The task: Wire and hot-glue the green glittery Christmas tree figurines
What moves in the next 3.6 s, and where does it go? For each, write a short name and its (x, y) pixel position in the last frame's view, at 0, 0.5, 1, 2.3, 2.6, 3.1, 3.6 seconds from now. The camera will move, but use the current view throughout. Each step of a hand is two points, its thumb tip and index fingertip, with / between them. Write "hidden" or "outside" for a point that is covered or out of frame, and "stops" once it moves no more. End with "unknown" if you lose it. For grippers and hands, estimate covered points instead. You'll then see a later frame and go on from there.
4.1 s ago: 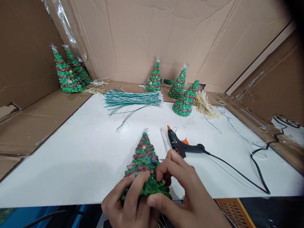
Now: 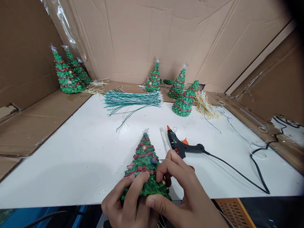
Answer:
left hand: (150, 190)/(149, 191) (150, 189)/(149, 189) (150, 188)/(150, 191) (150, 187)/(150, 190) (152, 186)/(151, 189) (148, 187)/(149, 191) (123, 196)/(122, 195)
right hand: (150, 193)/(157, 186) (149, 193)/(157, 187) (149, 193)/(156, 185) (150, 193)/(157, 187) (150, 192)/(157, 185) (149, 193)/(157, 187) (165, 181)/(164, 162)

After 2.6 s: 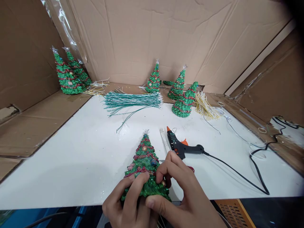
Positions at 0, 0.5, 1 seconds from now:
left hand: (152, 187)/(151, 190) (148, 188)/(149, 192) (123, 197)/(123, 195)
right hand: (150, 193)/(157, 186) (149, 194)/(157, 188) (164, 182)/(164, 162)

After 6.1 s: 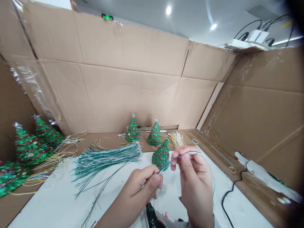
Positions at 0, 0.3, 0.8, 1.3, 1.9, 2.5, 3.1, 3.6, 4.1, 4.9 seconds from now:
small green glittery Christmas tree without star: (161, 156) (161, 156) (161, 156) (162, 156) (158, 169) (153, 170) (145, 164) (141, 162) stops
blue and white wire with star light: (192, 153) (188, 156) (201, 163) (202, 150) (212, 154) (206, 176) (193, 190) (190, 185) (187, 187) (177, 189)
left hand: (162, 173)/(158, 194) (157, 161)/(153, 181) (163, 149)/(165, 155) (167, 144)/(164, 139) (160, 159)/(159, 151) (171, 176)/(164, 161) (159, 166)/(158, 157) (160, 168)/(156, 155) (161, 169)/(156, 155) (155, 166)/(153, 158)
right hand: (185, 150)/(179, 154) (173, 156)/(169, 150) (169, 148)/(168, 153) (178, 135)/(177, 140) (192, 152)/(186, 158) (175, 170)/(172, 172) (175, 168)/(170, 179) (168, 168)/(166, 173) (167, 168)/(180, 187) (167, 171)/(162, 182)

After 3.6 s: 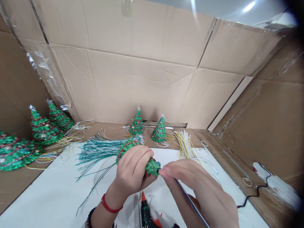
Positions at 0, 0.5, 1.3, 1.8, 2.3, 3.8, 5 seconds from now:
blue and white wire with star light: (191, 203) (187, 204) (173, 204) hidden hidden (177, 205) (182, 206)
left hand: (157, 171)/(155, 154) (159, 171)/(155, 155) (153, 168)/(152, 157) (152, 167)/(152, 155) (150, 165)/(150, 154) (151, 163)/(151, 153) (153, 164)/(152, 155)
right hand: (166, 173)/(162, 181) (165, 173)/(177, 203) (164, 177)/(155, 191) unknown

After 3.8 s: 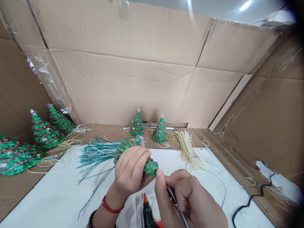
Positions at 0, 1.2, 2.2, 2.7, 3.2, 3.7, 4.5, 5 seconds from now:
blue and white wire with star light: (178, 206) (183, 207) (178, 199) (172, 206) (175, 203) (180, 205) (172, 207) (168, 185)
left hand: (152, 164)/(151, 154) (153, 165)/(152, 156) (151, 167)/(149, 154) (151, 171)/(149, 155) (152, 171)/(147, 153) (149, 165)/(148, 155) (147, 165)/(147, 153) (152, 162)/(148, 152)
right hand: (167, 169)/(179, 211) (167, 171)/(181, 212) (151, 175)/(154, 183) (151, 178)/(145, 185) (156, 174)/(155, 184) (159, 174)/(159, 192) (152, 173)/(147, 179) (170, 194)/(155, 145)

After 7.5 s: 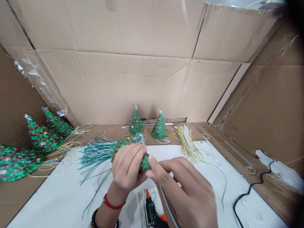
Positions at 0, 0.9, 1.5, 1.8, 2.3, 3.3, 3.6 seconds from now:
small green glittery Christmas tree without star: (133, 156) (138, 161) (141, 160) (141, 160) (139, 160) (141, 162) (138, 162)
blue and white wire with star light: (169, 206) (180, 175) (179, 167) (175, 163) (169, 158) (184, 190) (181, 196)
left hand: (151, 169)/(147, 150) (155, 162)/(152, 150) (157, 163)/(156, 145) (150, 160)/(155, 147) (142, 158)/(148, 145) (154, 167)/(154, 151) (155, 174)/(156, 158)
right hand: (157, 168)/(148, 160) (152, 159)/(142, 137) (150, 151)/(143, 132) (149, 151)/(144, 129) (155, 158)/(145, 132) (169, 159)/(158, 166) (169, 161)/(155, 166)

